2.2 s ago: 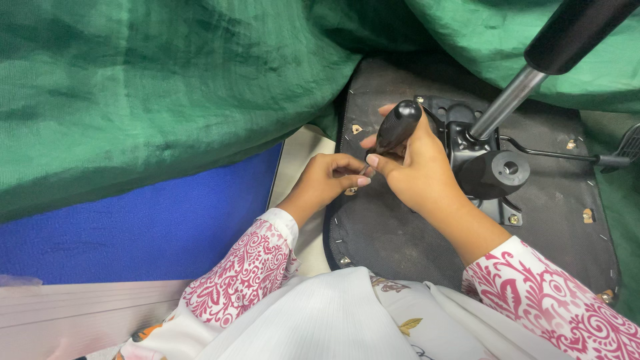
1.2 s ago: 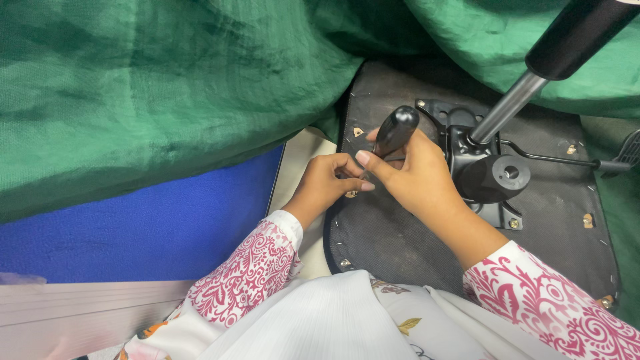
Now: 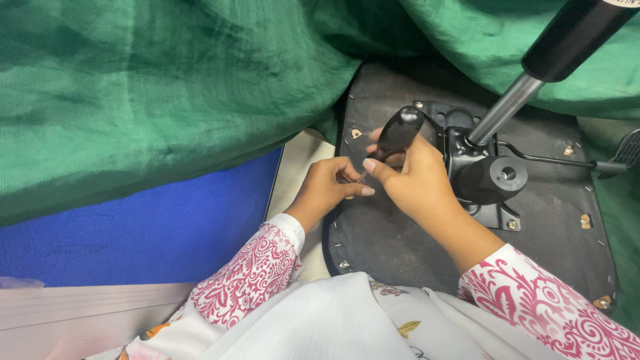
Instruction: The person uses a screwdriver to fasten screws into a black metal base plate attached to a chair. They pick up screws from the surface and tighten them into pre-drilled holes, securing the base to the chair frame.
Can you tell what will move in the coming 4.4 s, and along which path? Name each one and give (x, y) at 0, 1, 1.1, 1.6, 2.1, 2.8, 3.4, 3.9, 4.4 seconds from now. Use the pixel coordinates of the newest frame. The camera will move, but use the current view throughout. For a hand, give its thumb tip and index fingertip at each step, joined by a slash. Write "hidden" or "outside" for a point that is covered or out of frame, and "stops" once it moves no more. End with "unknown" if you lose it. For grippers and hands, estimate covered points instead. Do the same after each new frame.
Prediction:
black-handled screwdriver: (391, 140) (385, 134) (386, 135) (391, 136) (388, 138) (487, 172) (481, 173) (493, 185) (424, 201)
small metal screw: hidden (351, 195) (352, 194) (352, 189) (354, 191) (355, 191) (347, 181) (363, 170) (381, 159)
left hand: (366, 193)/(355, 185) (365, 188)/(365, 182) (364, 187)/(359, 181) (360, 199)/(363, 178) (364, 199)/(350, 191) (357, 198)/(354, 186) (363, 186)/(358, 181) (400, 178)/(410, 154) (336, 256)/(340, 182)
right hand: (366, 163)/(375, 137) (364, 164)/(371, 134) (362, 165)/(374, 142) (370, 164)/(373, 133) (370, 161)/(375, 134) (457, 179)/(476, 161) (453, 183)/(471, 166) (464, 196)/(481, 177) (397, 207)/(401, 196)

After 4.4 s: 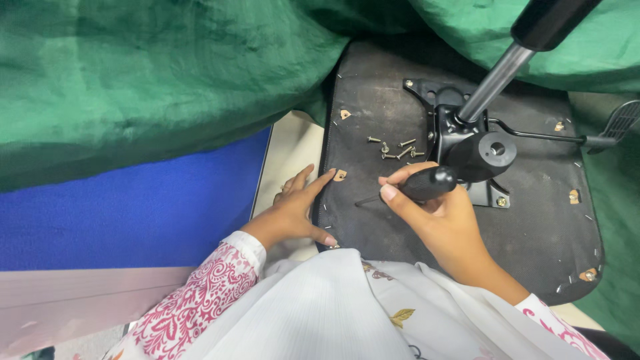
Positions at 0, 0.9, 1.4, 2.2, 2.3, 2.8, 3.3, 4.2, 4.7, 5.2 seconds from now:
black-handled screwdriver: (415, 187) (369, 234) (364, 236) (344, 215) (347, 216) (357, 211) (348, 215) (348, 219) (361, 216) (359, 211)
small metal screw: (334, 246) (334, 246) (334, 246) (335, 259) (336, 258) (336, 263) (336, 269) stops
left hand: (328, 247)/(332, 173) (330, 266)/(328, 196) (323, 229)/(340, 199) (339, 245)/(351, 175) (342, 242)/(355, 182) (353, 246)/(344, 226) (362, 248)/(349, 216) (355, 252)/(367, 222) (349, 244)/(352, 220) (350, 240)/(357, 219)
right hand: (387, 194)/(391, 183) (347, 257)/(350, 231) (342, 258)/(344, 232) (331, 244)/(327, 203) (330, 242)/(335, 197) (333, 229)/(336, 195) (337, 240)/(339, 193) (341, 234)/(352, 219) (365, 221)/(358, 187) (354, 225)/(353, 183)

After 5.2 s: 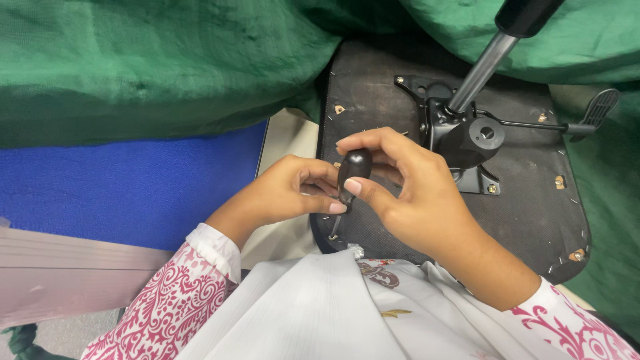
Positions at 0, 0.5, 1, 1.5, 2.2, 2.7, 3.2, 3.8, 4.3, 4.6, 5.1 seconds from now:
small metal screw: (332, 237) (334, 234) (335, 228) (342, 226) (343, 229) stops
left hand: (341, 211)/(348, 192) (342, 219)/(353, 193) (345, 229)/(358, 182) (343, 226)/(352, 199) (340, 233)/(346, 193) (346, 234)/(358, 182) (347, 238)/(354, 197) (343, 230)/(351, 203) (349, 230)/(357, 200) (351, 233)/(360, 194) (352, 232)/(363, 197)
right hand: (347, 187)/(346, 148) (347, 184)/(326, 148) (333, 190)/(326, 164) (329, 189)/(333, 160) (338, 189)/(333, 157) (340, 194)/(336, 162) (345, 195)/(335, 154) (360, 193)/(342, 150) (353, 197)/(338, 155) (352, 189)/(346, 147) (355, 199)/(337, 163)

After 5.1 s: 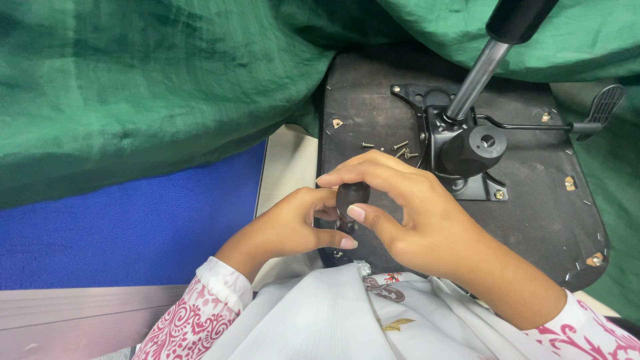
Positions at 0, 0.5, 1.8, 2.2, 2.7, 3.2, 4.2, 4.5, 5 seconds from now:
black-handled screwdriver: (351, 203) (348, 196) (350, 201) (351, 199) (354, 201) (353, 199) (356, 194) (358, 195) (364, 194)
left hand: (354, 248)/(363, 211) (350, 244)/(364, 211) (355, 251)/(339, 221) (359, 255)/(360, 213) (359, 256)/(367, 222) (356, 247)/(363, 214) (355, 247)/(351, 218) (361, 247)/(344, 218) (357, 247)/(344, 218)
right hand: (350, 218)/(329, 184) (356, 204)/(336, 166) (340, 211)/(329, 178) (341, 210)/(337, 175) (354, 209)/(341, 174) (357, 206)/(337, 171) (351, 207)/(339, 166) (350, 209)/(345, 172) (350, 206)/(352, 169)

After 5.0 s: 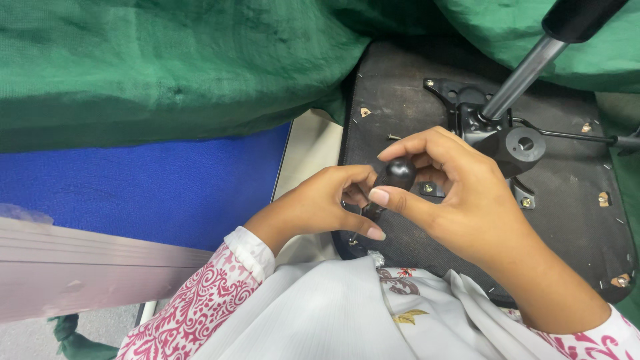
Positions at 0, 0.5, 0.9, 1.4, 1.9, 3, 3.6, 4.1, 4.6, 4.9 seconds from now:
left hand: (375, 237)/(364, 206) (378, 239)/(359, 205) (364, 227)/(375, 198) (373, 234)/(381, 212) (375, 241)/(376, 217) (378, 237)/(363, 209) (379, 228)/(383, 200) (377, 231)/(387, 202) (382, 237)/(379, 206) (383, 238)/(380, 206)
right hand: (379, 194)/(384, 156) (371, 194)/(378, 155) (384, 205)/(366, 161) (380, 197)/(376, 148) (383, 205)/(365, 155) (373, 192)/(381, 151) (387, 194)/(373, 141) (390, 189)/(380, 136) (386, 191)/(386, 140) (382, 194)/(379, 153)

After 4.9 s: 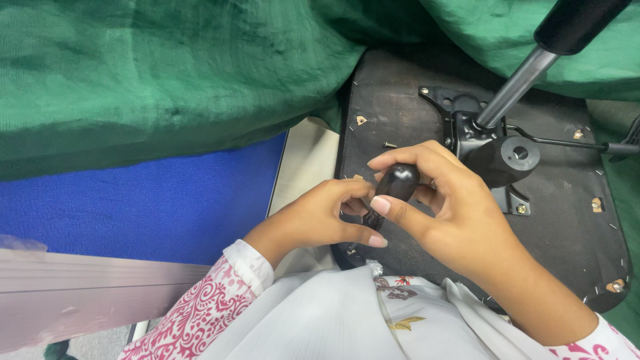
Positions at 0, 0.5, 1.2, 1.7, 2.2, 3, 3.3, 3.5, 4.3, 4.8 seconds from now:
left hand: (381, 247)/(378, 216) (380, 248)/(368, 218) (380, 234)/(386, 206) (381, 238)/(385, 209) (383, 236)/(388, 205) (375, 233)/(384, 206) (382, 244)/(369, 208) (379, 239)/(391, 212) (388, 237)/(371, 205) (388, 235)/(372, 203)
right hand: (381, 204)/(378, 164) (376, 204)/(379, 171) (392, 202)/(389, 143) (387, 201)/(388, 135) (381, 198)/(392, 131) (384, 194)/(394, 133) (366, 201)/(379, 164) (385, 204)/(393, 146) (375, 196)/(393, 156) (381, 194)/(397, 154)

